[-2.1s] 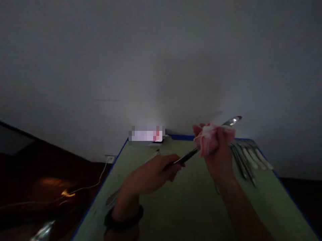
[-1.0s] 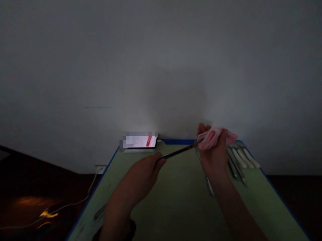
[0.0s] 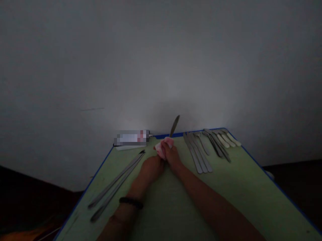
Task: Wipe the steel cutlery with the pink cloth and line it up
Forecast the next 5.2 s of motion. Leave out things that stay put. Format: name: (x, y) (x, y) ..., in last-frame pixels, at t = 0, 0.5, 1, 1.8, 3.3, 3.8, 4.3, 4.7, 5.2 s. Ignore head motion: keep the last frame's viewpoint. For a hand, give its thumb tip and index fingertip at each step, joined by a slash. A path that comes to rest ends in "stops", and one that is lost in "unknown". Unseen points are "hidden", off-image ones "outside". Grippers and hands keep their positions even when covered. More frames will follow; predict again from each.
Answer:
pink and white cloth: (165, 140) (165, 144) (166, 144) (168, 143) (161, 149) (164, 146) (166, 142) (171, 143) hidden
steel table knife: (168, 143) (165, 148) (166, 158) (165, 147) (166, 144) (166, 143) (166, 145) (169, 145) (165, 147)
left hand: (163, 160)/(162, 163) (162, 166)/(161, 168) (165, 175)/(167, 161) (158, 164)/(157, 155) (157, 162)/(156, 167) (158, 163)/(160, 170) (160, 165)/(161, 172) (160, 165)/(161, 172) (160, 167)/(160, 175)

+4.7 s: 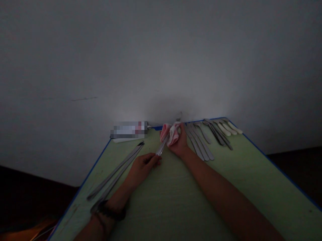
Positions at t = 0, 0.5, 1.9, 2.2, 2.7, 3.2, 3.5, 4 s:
pink and white cloth: (170, 133) hidden (157, 143) (157, 141) (161, 137) (167, 133) (167, 130) (163, 134)
steel table knife: (169, 135) (165, 137) (163, 136) (163, 137) (164, 138) (166, 143) (165, 140) (162, 141)
left hand: (159, 155)/(161, 162) (159, 157)/(160, 165) (156, 153)/(155, 164) (155, 154)/(154, 165) (157, 153)/(156, 164) (160, 161)/(155, 171) (155, 153)/(161, 157) (157, 155)/(153, 164)

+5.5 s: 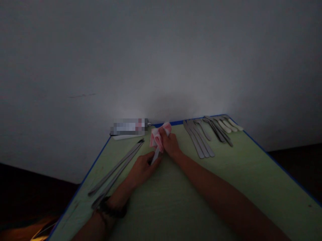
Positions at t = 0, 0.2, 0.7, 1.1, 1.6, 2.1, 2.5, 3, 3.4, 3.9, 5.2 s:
pink and white cloth: (159, 136) (171, 130) (180, 127) (174, 131) (159, 138) (170, 128) (176, 126) (167, 129) (162, 134) (175, 124) (164, 145)
steel table knife: (161, 145) (165, 145) (169, 145) (166, 144) (160, 138) (158, 139) (161, 138) (158, 138) (158, 137) (160, 140) (177, 139)
left hand: (161, 159)/(156, 165) (163, 164)/(160, 170) (163, 162)/(158, 167) (158, 158)/(155, 162) (154, 153)/(156, 160) (153, 152)/(153, 165) (153, 152)/(152, 166) (152, 149)/(155, 161) (151, 148)/(153, 164) (151, 150)/(151, 166) (169, 155)/(168, 150)
right hand: (161, 128)/(162, 142) (173, 122)/(170, 133) (183, 118)/(176, 124) (175, 124)/(167, 135) (158, 129)/(159, 143) (171, 120)/(166, 127) (182, 117)/(171, 122) (168, 122)/(165, 137) (163, 126)/(163, 142) (178, 115)/(172, 128) (174, 140)/(171, 143)

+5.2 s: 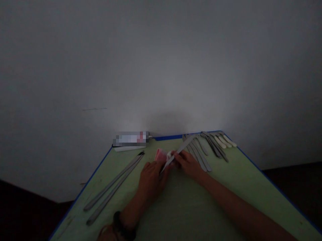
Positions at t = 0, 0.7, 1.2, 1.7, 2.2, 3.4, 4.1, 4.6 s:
pink and white cloth: (164, 159) (165, 162) (170, 164) (170, 165) (161, 166) (163, 161) (168, 146) (167, 148)
steel table knife: (177, 153) (182, 155) (186, 154) stops
steel table knife: (113, 181) (113, 181) (113, 181) (113, 181) (113, 181) (133, 177) (141, 161) (160, 162)
left hand: (169, 168)/(168, 164) (163, 166)/(168, 160) (168, 170)/(172, 162) (161, 165)/(164, 164) (129, 174)/(128, 169) (141, 168)/(140, 173) (144, 165)/(145, 165) (160, 166)/(163, 170)
right hand: (174, 153)/(171, 157) (180, 151)/(183, 155) (184, 157)/(181, 153) (177, 156)/(174, 149) (164, 171)/(163, 161) (165, 169)/(165, 160) (172, 144)/(168, 147) (174, 145)/(168, 148)

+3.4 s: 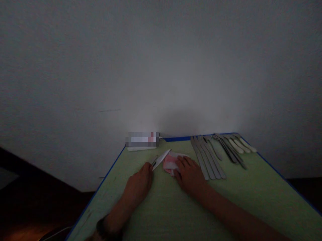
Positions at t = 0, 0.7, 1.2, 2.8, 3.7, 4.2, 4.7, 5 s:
pink and white cloth: (174, 163) (179, 148) (178, 150) hidden (183, 156) (179, 160) (176, 163) (175, 166)
steel table knife: (144, 177) (153, 161) (171, 161) (165, 166) (176, 169) (176, 161) (176, 156) (175, 155)
left hand: (152, 169)/(150, 174) (155, 167)/(156, 166) (171, 168)/(173, 172) (169, 166)/(170, 174) (175, 182)/(177, 185) (172, 176)/(174, 178) (174, 180)/(171, 189) (171, 176)/(171, 185)
right hand: (176, 171)/(175, 162) (183, 146)/(179, 148) (185, 147)/(178, 150) unknown

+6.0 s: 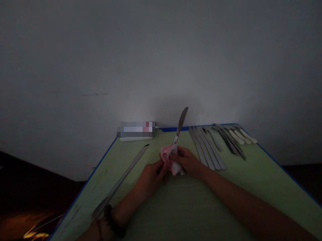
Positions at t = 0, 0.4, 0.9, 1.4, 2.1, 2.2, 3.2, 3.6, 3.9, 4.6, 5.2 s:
pink and white cloth: (172, 159) (177, 152) (171, 157) (173, 159) (174, 156) (174, 156) (173, 158) stops
steel table knife: (174, 144) (177, 149) (173, 148) (172, 152) (175, 149) (175, 150) (175, 146) (176, 144) (175, 145) stops
left hand: (170, 163)/(166, 176) (172, 171)/(164, 184) (167, 161)/(167, 180) (172, 168)/(168, 179) (169, 162)/(166, 176) (170, 164)/(166, 177) (169, 166)/(165, 179) (169, 164)/(166, 178) (170, 164)/(168, 172) (170, 165)/(169, 171) (167, 163)/(165, 176)
right hand: (170, 156)/(167, 154) (176, 143)/(173, 146) (169, 157)/(167, 152) (169, 153)/(166, 152) (172, 149)/(169, 149) (173, 147)/(169, 149) unknown

